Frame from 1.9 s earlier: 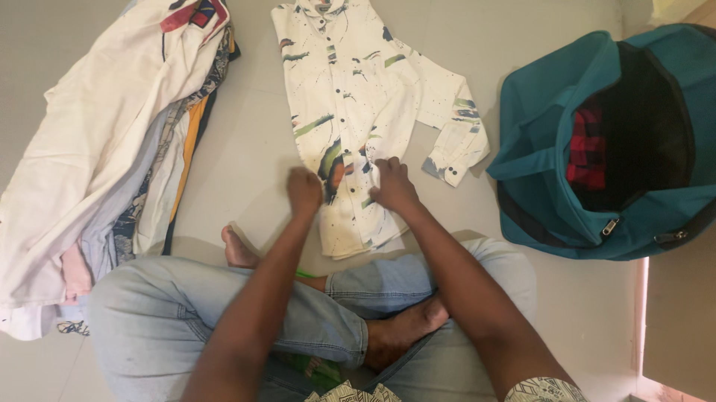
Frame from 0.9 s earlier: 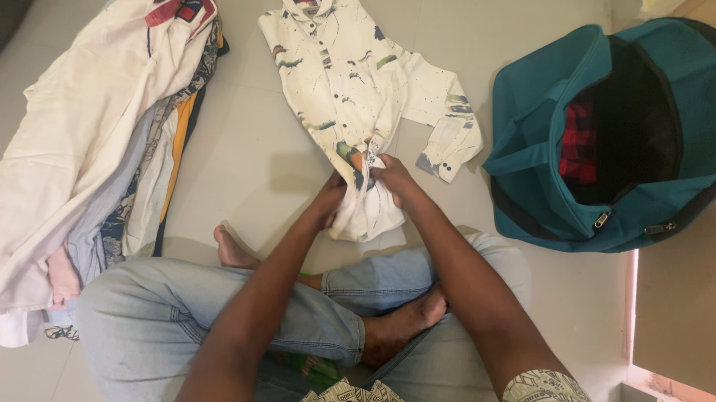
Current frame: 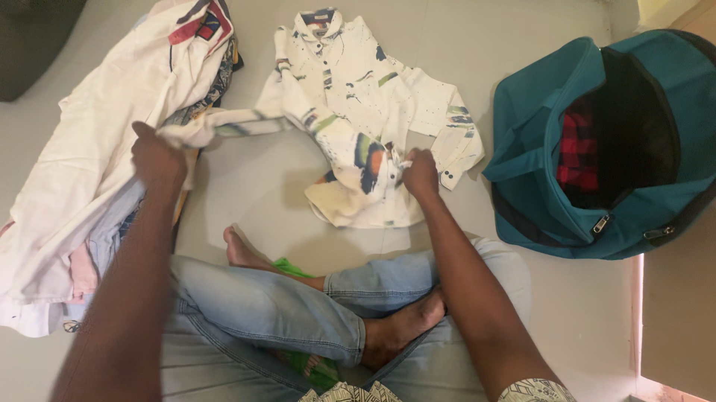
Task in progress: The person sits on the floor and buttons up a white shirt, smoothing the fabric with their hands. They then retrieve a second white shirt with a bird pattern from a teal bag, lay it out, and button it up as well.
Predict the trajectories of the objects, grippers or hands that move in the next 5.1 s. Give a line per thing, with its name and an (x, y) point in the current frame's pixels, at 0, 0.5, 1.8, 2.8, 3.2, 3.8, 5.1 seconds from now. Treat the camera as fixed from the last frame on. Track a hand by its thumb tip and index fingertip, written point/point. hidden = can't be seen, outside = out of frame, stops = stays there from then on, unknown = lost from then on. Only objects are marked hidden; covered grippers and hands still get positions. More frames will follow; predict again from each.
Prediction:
white button-up shirt with colourful brushstroke print: (349, 117) (333, 127) (351, 134) (360, 141) (353, 112) (341, 116) (346, 129)
left hand: (185, 142)/(161, 135) (286, 169)/(277, 144) (309, 149)/(283, 149) (249, 173)/(238, 174) (330, 141)/(317, 114) (303, 132)/(283, 106) (359, 229)/(341, 199)
right hand: (405, 171)/(408, 163) (364, 198)/(362, 187) (408, 159)/(436, 150) (458, 174)/(475, 158) (369, 169)/(380, 145) (402, 145)/(408, 132) (396, 207)/(408, 172)

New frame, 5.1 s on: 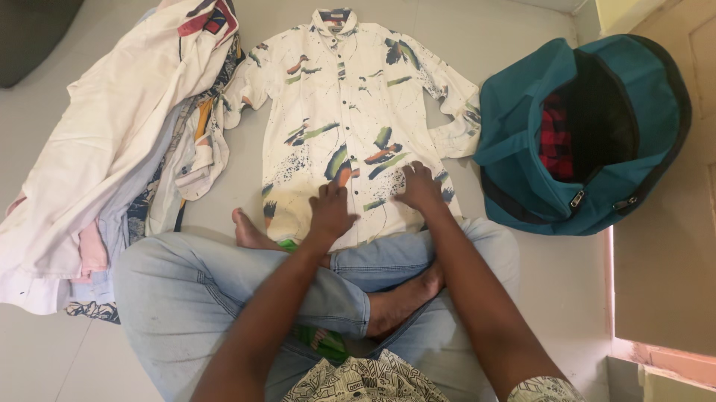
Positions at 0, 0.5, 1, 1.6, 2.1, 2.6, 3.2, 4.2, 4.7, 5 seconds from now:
left hand: (358, 219)/(342, 191) (357, 206)/(359, 197) (359, 199)/(358, 184) (360, 191)/(357, 188) (356, 192)/(356, 189) (356, 191)/(357, 189) (361, 192)/(359, 192) (353, 192)/(357, 188) stops
right hand: (394, 200)/(405, 167) (359, 211)/(371, 194) (369, 203)/(370, 195) (364, 191)/(368, 188) stops

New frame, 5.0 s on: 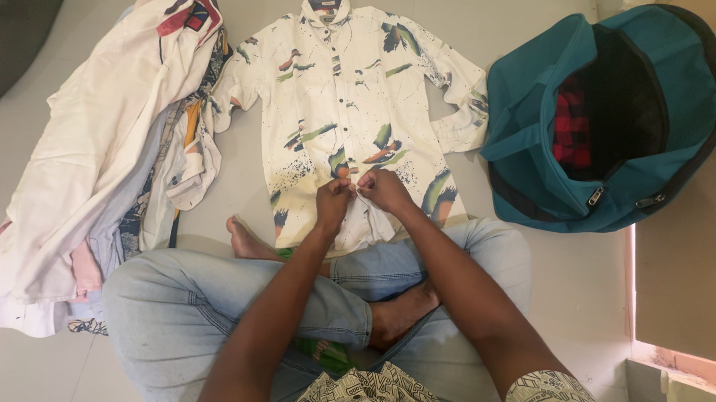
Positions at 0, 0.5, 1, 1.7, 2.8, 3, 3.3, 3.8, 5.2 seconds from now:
white button-up shirt with colourful brushstroke print: (347, 121) (346, 123) (346, 122) (346, 123) (347, 126) (345, 130) (346, 134) (345, 135) (340, 135)
left hand: (352, 188)/(353, 183) (351, 191)/(354, 185) (354, 189)/(355, 187) (354, 191)/(355, 188) (336, 194)/(330, 197) (342, 204)/(307, 170) (336, 227)/(303, 179) (353, 218)/(318, 169) (344, 184)/(344, 182)
right hand: (360, 192)/(363, 187) (362, 192)/(362, 187) (363, 193)/(365, 188) (362, 192)/(364, 188) (380, 210)/(376, 208) (382, 181)/(394, 154) (387, 212)/(408, 159) (382, 208)/(396, 159) (352, 193)/(356, 187)

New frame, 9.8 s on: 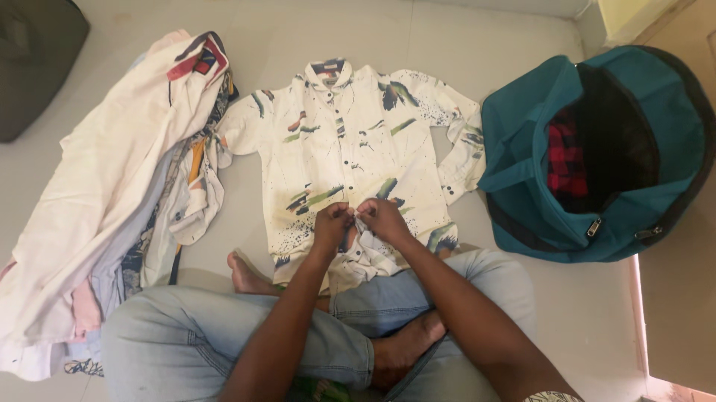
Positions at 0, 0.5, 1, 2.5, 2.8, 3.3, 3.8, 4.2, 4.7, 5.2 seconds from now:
white button-up shirt with colourful brushstroke print: (348, 165) (347, 167) (346, 166) (346, 170) (347, 177) (346, 184) stops
left hand: (351, 212)/(352, 210) (351, 213)/(352, 211) (350, 213)/(351, 211) (341, 213)/(327, 207) (353, 234)/(317, 195) (359, 235)/(333, 201) (349, 223)/(343, 209) (348, 220)/(352, 214) (355, 226)/(356, 213) (355, 222)/(354, 219)
right hand: (359, 216)/(360, 213) (360, 217)/(360, 215) (360, 217)/(360, 214) (378, 202)/(383, 203) (370, 231)/(389, 181) (367, 222)/(378, 190) (367, 217)/(375, 202) (358, 243)/(366, 222) (364, 223)/(364, 219) (362, 222)/(365, 220)

